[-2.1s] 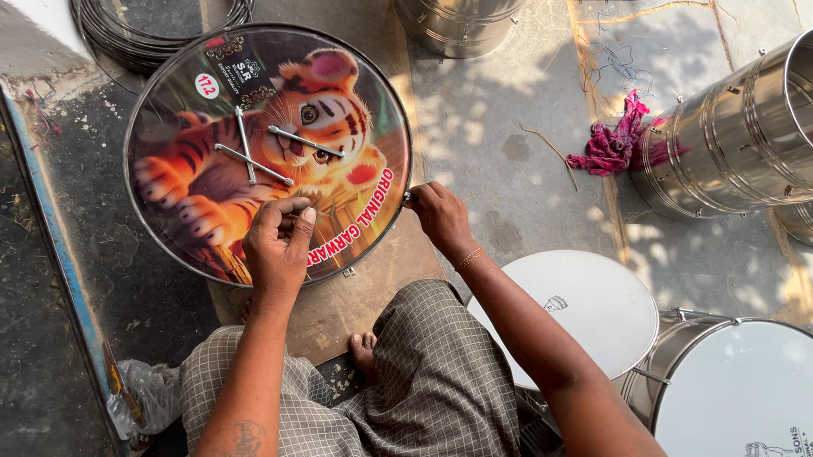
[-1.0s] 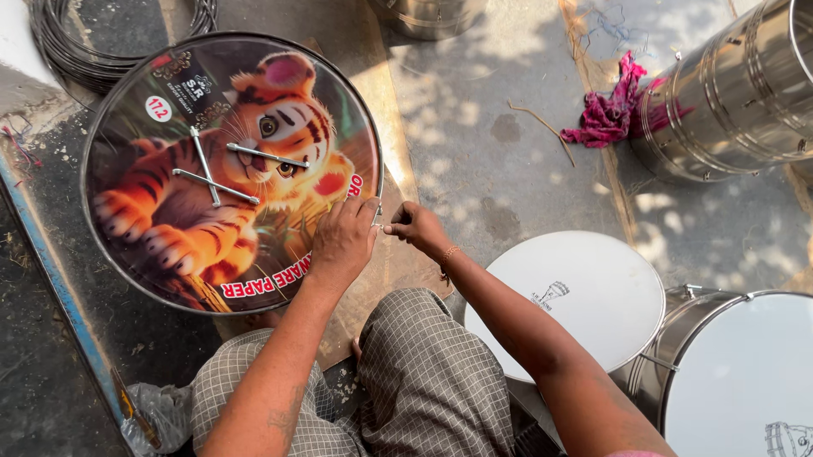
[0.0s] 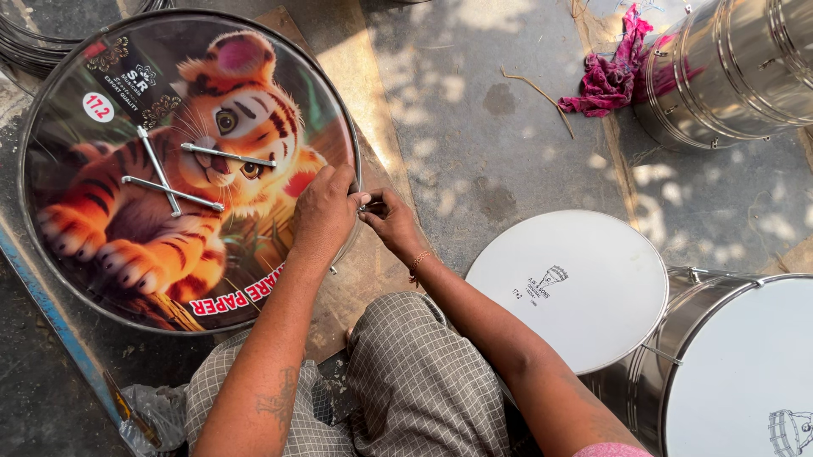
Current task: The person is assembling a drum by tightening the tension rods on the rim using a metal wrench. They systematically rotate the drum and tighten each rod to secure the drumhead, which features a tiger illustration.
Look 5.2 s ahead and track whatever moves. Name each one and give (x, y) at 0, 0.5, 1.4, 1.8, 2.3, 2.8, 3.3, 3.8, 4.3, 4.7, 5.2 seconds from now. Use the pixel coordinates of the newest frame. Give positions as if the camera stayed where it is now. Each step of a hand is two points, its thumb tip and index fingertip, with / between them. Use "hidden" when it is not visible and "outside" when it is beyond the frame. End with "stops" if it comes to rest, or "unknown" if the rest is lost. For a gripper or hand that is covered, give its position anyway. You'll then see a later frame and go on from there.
steel drum with tiger drumhead: (189, 171) (203, 186) (190, 178) stops
right hand: (358, 213)/(365, 201) (354, 216)/(359, 196) (358, 215)/(364, 197) (359, 212)/(361, 193) (370, 214)/(371, 189) (385, 182)/(386, 157) (381, 199)/(386, 160) (361, 218)/(372, 199) (363, 208)/(360, 195) (367, 211)/(367, 200) (365, 210)/(369, 197)

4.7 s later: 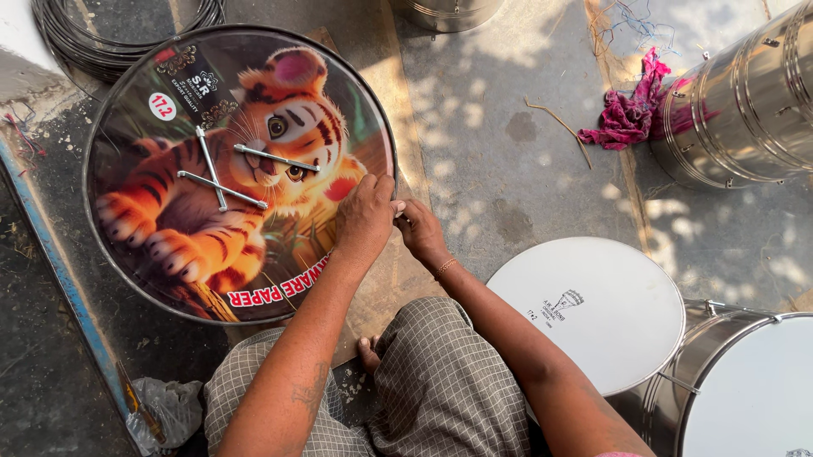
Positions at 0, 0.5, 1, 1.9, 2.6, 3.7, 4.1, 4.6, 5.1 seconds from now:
steel drum with tiger drumhead: (240, 174) (240, 173) (229, 177) (246, 185) (244, 172) (193, 226) stops
hooked metal tension rod: (277, 157) (277, 157) (277, 157) (433, 118) (401, 106) (222, 268) (210, 270) (209, 279) (198, 281)
left hand: (403, 205)/(387, 192) (403, 205)/(387, 192) (404, 206)/(384, 190) (114, 208)/(122, 203) (155, 256)/(162, 253) (234, 270)/(231, 271) (224, 278)/(218, 280) (227, 285)/(216, 286) (221, 284)/(211, 289)
right hand: (396, 220)/(397, 209) (394, 219)/(399, 207) (421, 189)/(419, 171) (429, 124)/(434, 125) (387, 87)/(389, 98) (232, 274)/(207, 229) (244, 310)/(256, 288) (240, 317)/(246, 290) (229, 326)/(226, 297)

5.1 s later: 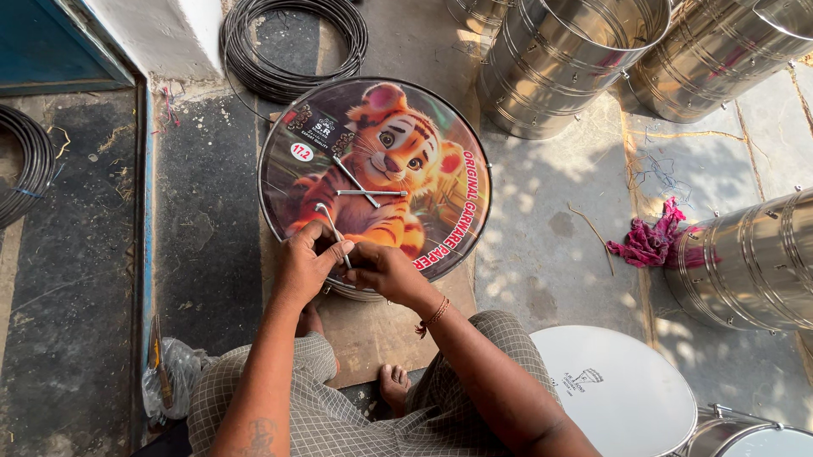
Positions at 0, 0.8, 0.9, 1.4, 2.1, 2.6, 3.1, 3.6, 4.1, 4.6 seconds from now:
hooked metal tension rod: (334, 235) (337, 239) (332, 236) (334, 240) (328, 235) (329, 237) (314, 230) (469, 178) (472, 234) (469, 233)
left hand: (351, 243)/(339, 245) (351, 245)/(338, 249) (345, 243)/(331, 249) (348, 245)/(334, 249) (341, 238)/(328, 244) (343, 239)/(330, 245) (327, 230)/(316, 235) (399, 221)/(384, 203) (420, 200)/(410, 194) (442, 209)/(432, 203)
right hand: (342, 280)/(343, 257) (338, 291)/(347, 270) (339, 284)/(346, 272) (335, 292)/(345, 270) (337, 284)/(348, 270) (335, 285)/(347, 268) (343, 272)/(351, 265) (460, 193)/(463, 184) (474, 235)/(482, 232) (461, 241)/(471, 236)

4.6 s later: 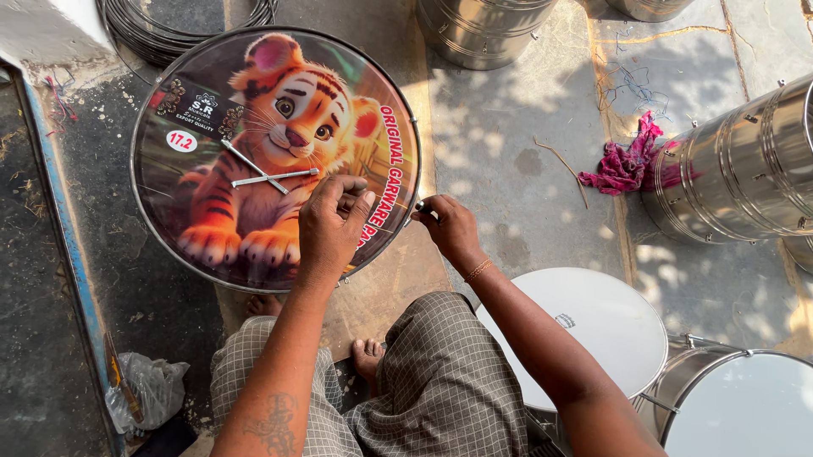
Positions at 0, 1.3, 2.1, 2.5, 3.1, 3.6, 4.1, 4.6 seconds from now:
steel drum with tiger drumhead: (276, 159) (276, 159) (276, 159) (284, 148) (297, 147) stops
hooked metal tension rod: (418, 207) (404, 221) (404, 221) (409, 209) (406, 222) (407, 220) stops
left hand: (371, 193)/(360, 186) (508, 374)/(512, 362) (457, 276)/(452, 263) (415, 213)/(407, 200) stops
right hand: (414, 214)/(425, 207) outside (432, 247)/(426, 239) (406, 238)/(417, 238) (394, 237)/(400, 229) (395, 233)/(402, 217) (398, 231)/(404, 206) (398, 234)/(405, 207)

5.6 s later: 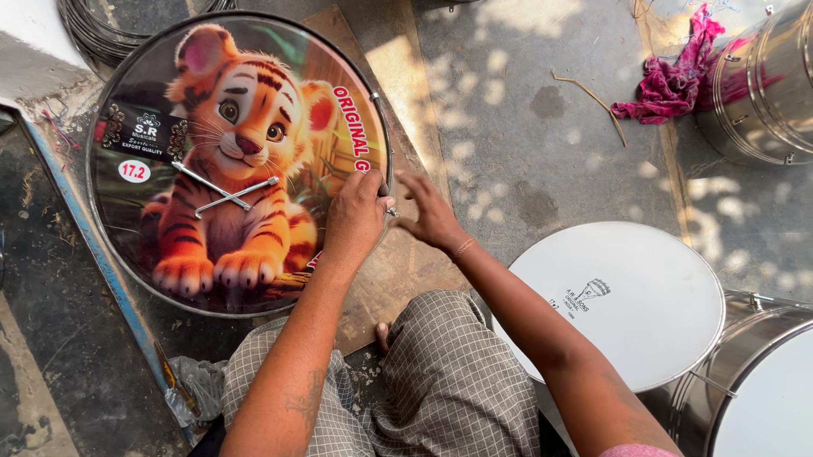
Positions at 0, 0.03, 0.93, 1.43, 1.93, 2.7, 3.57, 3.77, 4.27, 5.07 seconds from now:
steel drum with tiger drumhead: (239, 164) (238, 165) (236, 168) (222, 182) (248, 171) (237, 181) (186, 229) stops
hooked metal tension rod: (390, 211) (389, 211) (394, 210) (372, 211) (372, 211) hidden hidden hidden hidden hidden
hooked metal tension rod: (238, 196) (238, 196) (238, 196) (238, 196) (237, 194) (410, 114) (383, 247) (363, 299) (285, 291) (240, 261)
left hand: (393, 201)/(379, 190) (393, 201)/(379, 190) (395, 200)/(380, 190) (355, 191)/(340, 181) (137, 230)/(101, 228) (134, 234)/(135, 234) outside outside (300, 316)/(299, 301) (251, 266)/(243, 265)
right hand: (403, 211)/(408, 166) (396, 222)/(399, 175) (394, 215)/(403, 205) (408, 197)/(407, 177) (253, 192)/(250, 182) (388, 131)/(398, 138) (384, 261)/(370, 256) (375, 328)/(356, 316) (307, 333)/(298, 320) (258, 314)/(268, 292)

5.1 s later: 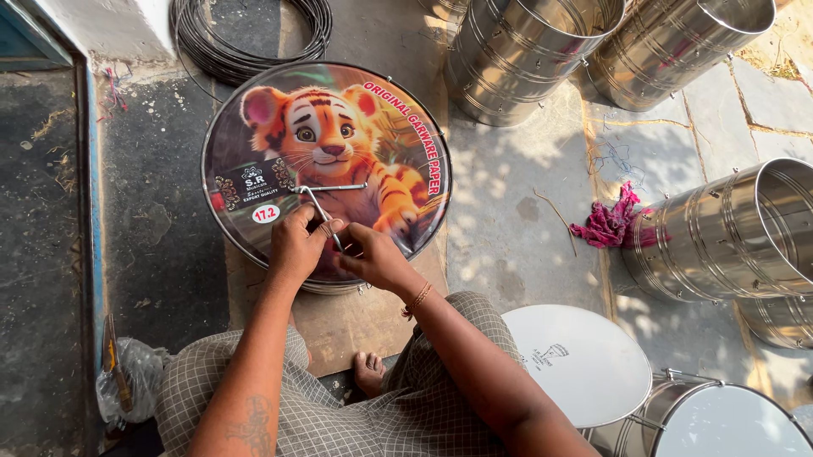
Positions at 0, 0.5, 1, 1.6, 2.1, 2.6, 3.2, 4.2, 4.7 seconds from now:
hooked metal tension rod: (324, 218) (324, 219) (320, 216) (314, 215) (316, 215) (312, 213) (307, 213) (286, 199) (293, 196)
left hand: (342, 222)/(329, 221) (340, 221)/(328, 221) (338, 216)/(323, 219) (332, 213)/(316, 216) (330, 212)/(317, 216) (328, 209)/(315, 214) (325, 211)/(312, 215) (301, 190)/(294, 198) (308, 190)/(299, 198)

